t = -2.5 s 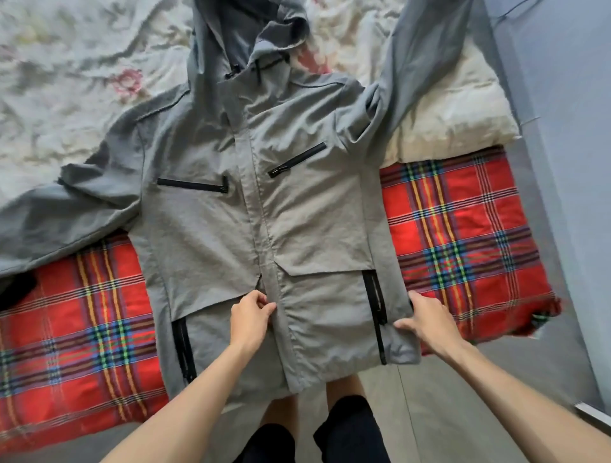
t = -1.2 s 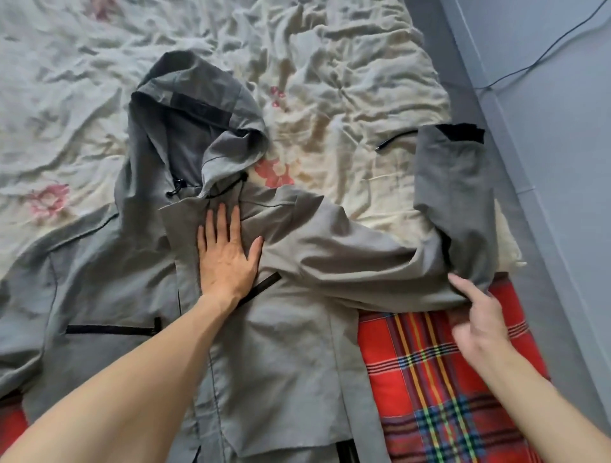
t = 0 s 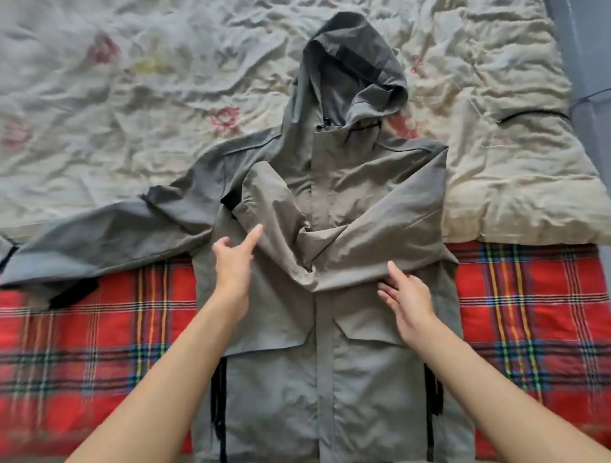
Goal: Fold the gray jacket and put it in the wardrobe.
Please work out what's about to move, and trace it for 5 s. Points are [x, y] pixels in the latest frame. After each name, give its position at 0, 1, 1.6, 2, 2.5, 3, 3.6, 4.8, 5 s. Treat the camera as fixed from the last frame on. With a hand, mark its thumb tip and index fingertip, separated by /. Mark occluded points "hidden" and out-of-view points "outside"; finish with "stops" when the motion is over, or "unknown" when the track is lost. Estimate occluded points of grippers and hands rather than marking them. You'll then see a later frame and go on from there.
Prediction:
gray hooded jacket: [323, 267] [320, 266] [317, 261] [318, 264] [322, 261] [321, 262] [325, 260] [330, 261] [325, 255]
left hand: [260, 225]/[230, 233] [250, 207]/[241, 203] [200, 323]/[214, 310] [201, 341]/[193, 325] [269, 322]/[262, 312] [254, 311]/[249, 308] [400, 202]/[387, 196] [377, 258]/[362, 226] [341, 278]/[319, 249]
right hand: [384, 264]/[386, 266] [401, 252]/[400, 251] [416, 230]/[410, 237] [425, 232]/[419, 237] [426, 240]/[425, 239] [428, 248]/[428, 252] [435, 245]/[424, 246] [401, 195]/[411, 166] [369, 241]/[368, 209]

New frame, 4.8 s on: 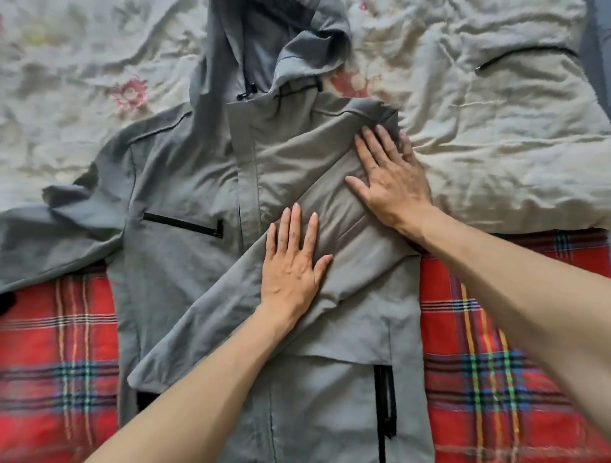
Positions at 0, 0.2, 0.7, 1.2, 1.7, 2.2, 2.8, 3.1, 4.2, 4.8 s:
gray hooded jacket: [263, 263] [253, 257] [253, 259] [253, 260] [248, 264] [261, 262] [255, 271] [227, 268] [174, 274] [186, 278]
left hand: [323, 255]/[304, 217] [276, 283]/[250, 248] [163, 352]/[149, 366] [217, 358]/[189, 323] [191, 370]/[166, 339] [298, 287]/[274, 249] [47, 279]/[63, 281] outside outside/[11, 237] [57, 293]/[51, 267]
right hand: [350, 176]/[363, 137] [307, 237]/[304, 197] [245, 307]/[230, 273] [241, 322]/[228, 287] [271, 290]/[259, 257] [360, 174]/[381, 135] [201, 267]/[187, 239] [117, 220]/[134, 184] [87, 204]/[98, 184] [125, 203]/[118, 205]

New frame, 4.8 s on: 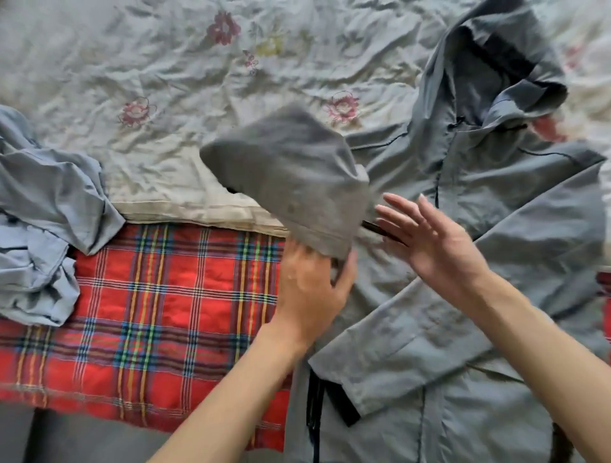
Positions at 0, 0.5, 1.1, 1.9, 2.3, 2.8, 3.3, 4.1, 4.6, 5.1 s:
gray hooded jacket: [434, 277] [439, 288] [440, 281] [435, 273] [444, 278] [446, 275] [448, 280] [441, 270] [432, 274] [423, 275]
left hand: [351, 271]/[353, 247] [322, 237]/[322, 249] [315, 245]/[324, 246] [318, 252]/[316, 252] [325, 254]/[321, 255] [320, 257]/[320, 256] [319, 257]/[310, 250] [313, 237]/[301, 222] [396, 229]/[397, 193] [438, 314]/[448, 278]
right hand: [426, 205]/[393, 204] [482, 276]/[487, 263] [451, 391]/[459, 381] [541, 413]/[547, 431] [596, 425]/outside [597, 408]/outside [501, 364]/[482, 321] [373, 221]/[381, 189] [513, 366]/[545, 346] [598, 382]/[600, 386]

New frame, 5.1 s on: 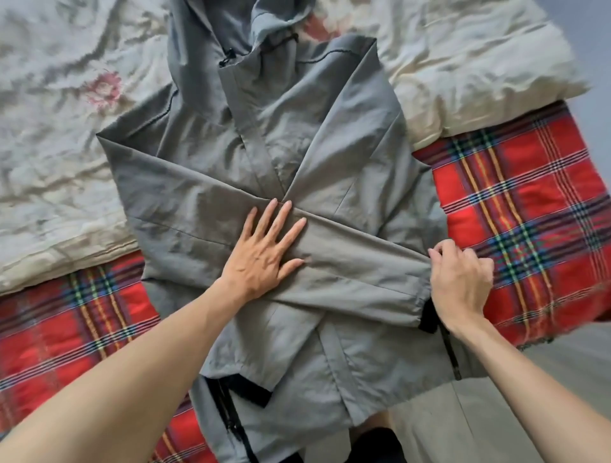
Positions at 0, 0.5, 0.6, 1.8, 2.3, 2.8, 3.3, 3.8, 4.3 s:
gray hooded jacket: [291, 224] [293, 225] [294, 220] [278, 179] [276, 178] [276, 178] [277, 184] stops
left hand: [302, 257]/[298, 218] [304, 253]/[287, 211] [295, 233]/[277, 199] outside [156, 54]/[168, 41] [166, 1]/outside outside [181, 10]/[180, 12] outside
right hand: [444, 248]/[448, 251] [383, 262]/[384, 240] [389, 219]/[382, 211] outside [312, 14]/outside outside [243, 10]/[232, 14] outside outside

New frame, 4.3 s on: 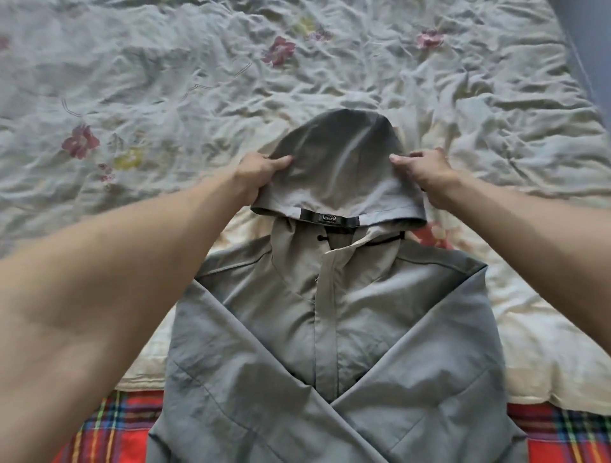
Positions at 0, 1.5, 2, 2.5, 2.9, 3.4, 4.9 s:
gray hooded jacket: [332, 372] outside outside outside outside outside outside
left hand: [293, 157]/[293, 164] [264, 374]/[250, 379] outside outside [207, 402]/[208, 400] [232, 340]/[204, 309] [103, 453]/[95, 460]
right hand: [387, 155]/[400, 161] [387, 400]/[402, 412] outside outside [472, 414]/[471, 396] [429, 340]/[443, 306] [576, 449]/[592, 436]

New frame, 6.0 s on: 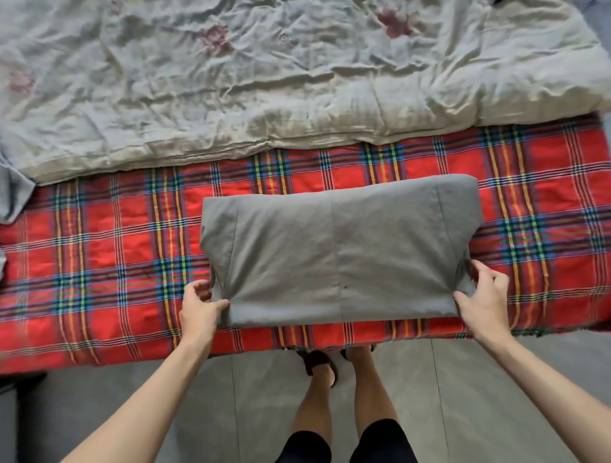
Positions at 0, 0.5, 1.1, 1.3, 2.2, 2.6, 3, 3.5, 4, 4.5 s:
gray hooded jacket: [339, 255] [342, 255] [342, 255] [342, 255] [189, 194] hidden hidden hidden hidden hidden
left hand: [227, 299]/[207, 283] [297, 225]/[282, 198] [310, 290]/[297, 258] [268, 286]/[244, 259] outside unknown
right hand: [462, 290]/[477, 259] [370, 214]/[377, 186] [358, 287]/[360, 256] [425, 277]/[439, 252] [320, 35]/[342, 2] unknown

